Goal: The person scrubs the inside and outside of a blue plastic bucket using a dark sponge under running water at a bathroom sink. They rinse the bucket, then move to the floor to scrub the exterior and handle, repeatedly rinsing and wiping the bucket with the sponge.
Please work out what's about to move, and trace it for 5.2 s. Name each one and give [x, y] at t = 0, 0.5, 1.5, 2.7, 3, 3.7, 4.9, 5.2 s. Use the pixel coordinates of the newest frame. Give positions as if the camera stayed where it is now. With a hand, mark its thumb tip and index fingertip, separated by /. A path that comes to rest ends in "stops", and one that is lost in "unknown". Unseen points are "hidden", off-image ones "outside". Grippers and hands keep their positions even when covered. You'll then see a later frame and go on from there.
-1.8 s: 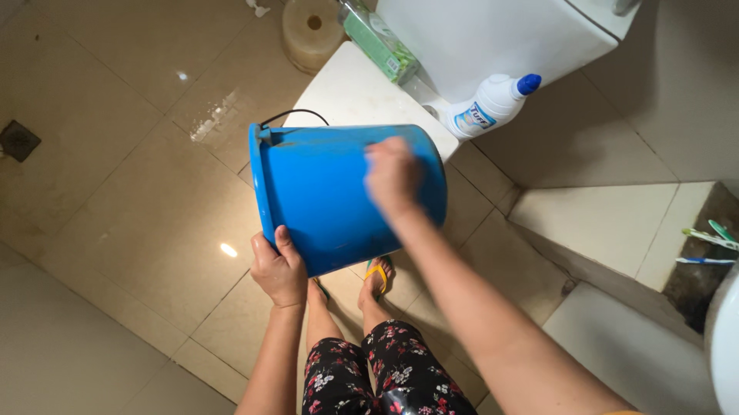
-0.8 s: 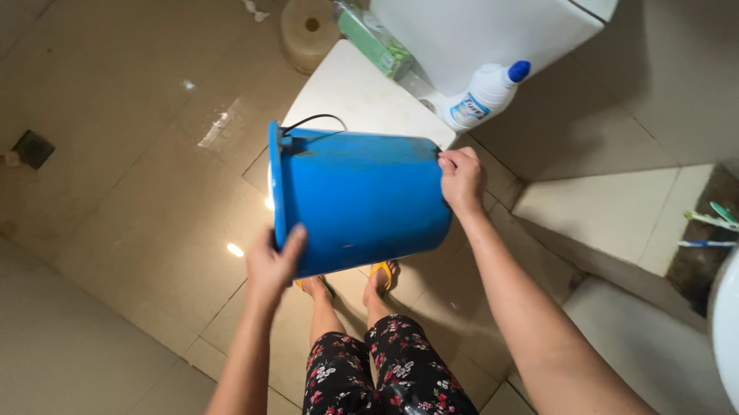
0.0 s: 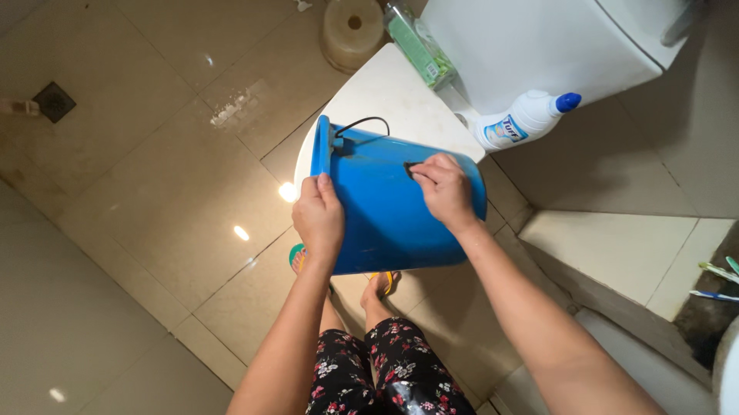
blue plastic bucket: [395, 201] [384, 197] [390, 193] [392, 189] [395, 186] [384, 183] [384, 183] [392, 186]
small dark scrubbing sponge: [411, 168] [380, 160] [344, 161] [470, 155] [415, 153] [331, 146] [326, 178] [357, 170]
left hand: [322, 174]/[325, 185] [321, 173]/[324, 181] [322, 181]/[327, 189] [319, 184]/[323, 193] [322, 185]/[328, 195] [333, 188]/[335, 180] [314, 181]/[333, 178] [322, 191]/[340, 190]
right hand: [405, 170]/[404, 166] [384, 169]/[381, 165] [357, 180]/[356, 177] [467, 153]/[465, 151] [412, 168]/[412, 164] [340, 157]/[339, 152] [332, 175]/[331, 170] [364, 169]/[364, 167]

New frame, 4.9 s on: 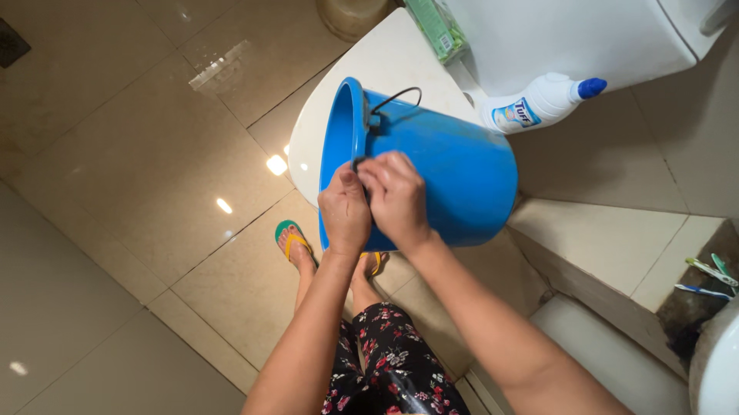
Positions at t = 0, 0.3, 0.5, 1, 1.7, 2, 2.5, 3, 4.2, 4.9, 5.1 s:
blue plastic bucket: [418, 173] [425, 175] [428, 185] [421, 149] [443, 141] [451, 128] [450, 127] [450, 138] [433, 145] [441, 145] [440, 145]
small dark scrubbing sponge: [359, 165] [390, 158] [436, 133] [397, 131] [416, 130] [399, 131] [410, 146] [426, 122] [468, 164] [442, 151] [404, 153]
left hand: [347, 169]/[359, 164] [354, 179]/[366, 177] [364, 188]/[377, 210] [360, 120]/[373, 150] [360, 135]/[371, 162] [362, 127]/[371, 158] [362, 128]/[371, 159] [363, 159]/[376, 179] [372, 100]/[371, 124] [376, 97]/[374, 119] [376, 97]/[376, 119]
right hand: [365, 162]/[365, 157] [397, 157]/[397, 154] [438, 138]/[438, 133] [400, 148]/[398, 142] [415, 143]/[414, 140] [413, 152]/[406, 149] [419, 152]/[414, 151] [435, 132]/[430, 130] [477, 174]/[475, 170] [447, 159]/[443, 153] [406, 171]/[403, 168]

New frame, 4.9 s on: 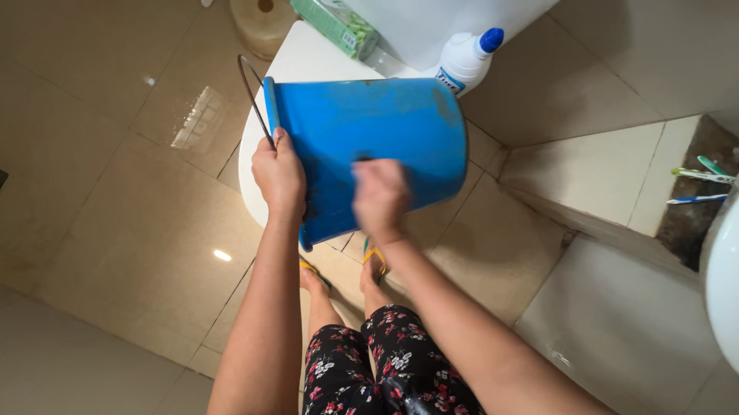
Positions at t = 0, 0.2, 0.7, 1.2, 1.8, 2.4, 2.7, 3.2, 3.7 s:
blue plastic bucket: [365, 153] [363, 154] [375, 165] [379, 157] [378, 155] [375, 154] [375, 151] [380, 149] [390, 156]
small dark scrubbing sponge: [363, 161] [327, 173] [325, 134] [310, 183] [286, 135] [310, 194] [308, 187] [307, 173] [302, 124]
left hand: [277, 128]/[287, 148] [277, 128]/[289, 147] [290, 167]/[302, 187] [263, 162]/[310, 160] [270, 160]/[317, 158] [266, 153]/[323, 150] [262, 148]/[322, 145] [271, 156]/[325, 152] [305, 190]/[335, 190]
right hand: [371, 168]/[364, 164] [336, 190]/[331, 188] [334, 150]/[327, 150] [319, 186]/[318, 181] [301, 157]/[299, 156] [312, 183]/[310, 183] [311, 181]/[312, 183] [316, 171]/[316, 172] [311, 132]/[313, 132]

